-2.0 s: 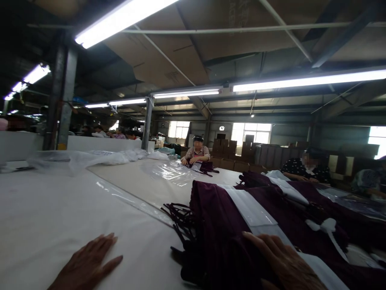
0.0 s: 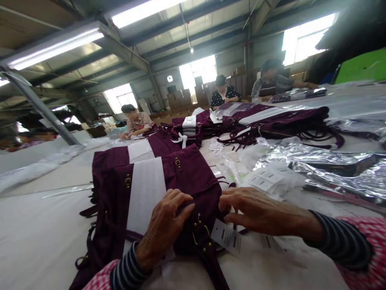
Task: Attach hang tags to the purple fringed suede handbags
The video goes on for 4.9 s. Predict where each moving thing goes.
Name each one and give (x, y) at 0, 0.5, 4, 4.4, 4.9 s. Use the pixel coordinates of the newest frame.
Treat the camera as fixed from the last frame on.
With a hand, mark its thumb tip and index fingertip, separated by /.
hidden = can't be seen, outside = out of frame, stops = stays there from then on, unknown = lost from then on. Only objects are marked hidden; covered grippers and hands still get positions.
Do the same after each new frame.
pale pink barcode hang tag: hidden hidden (201, 170) (209, 242) (200, 244)
left hand: (193, 204)/(194, 204) (195, 211)/(193, 217) (202, 193)/(200, 180) (209, 226)/(207, 224) (189, 229)/(191, 235)
right hand: (229, 217)/(227, 217) (228, 232)/(228, 228) (203, 150)/(203, 146) (199, 210)/(196, 202) (207, 216)/(200, 213)

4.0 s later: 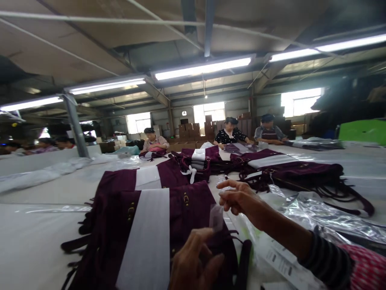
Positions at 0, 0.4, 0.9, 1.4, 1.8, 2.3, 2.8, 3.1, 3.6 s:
pale pink barcode hang tag: (216, 217) outside outside outside outside outside outside outside outside
left hand: (217, 250)/(214, 230) outside outside (215, 251)/(210, 262) outside outside outside outside outside
right hand: (220, 194)/(219, 188) (222, 281)/(215, 265) outside/(217, 284) (217, 262)/(217, 268) outside outside outside outside outside

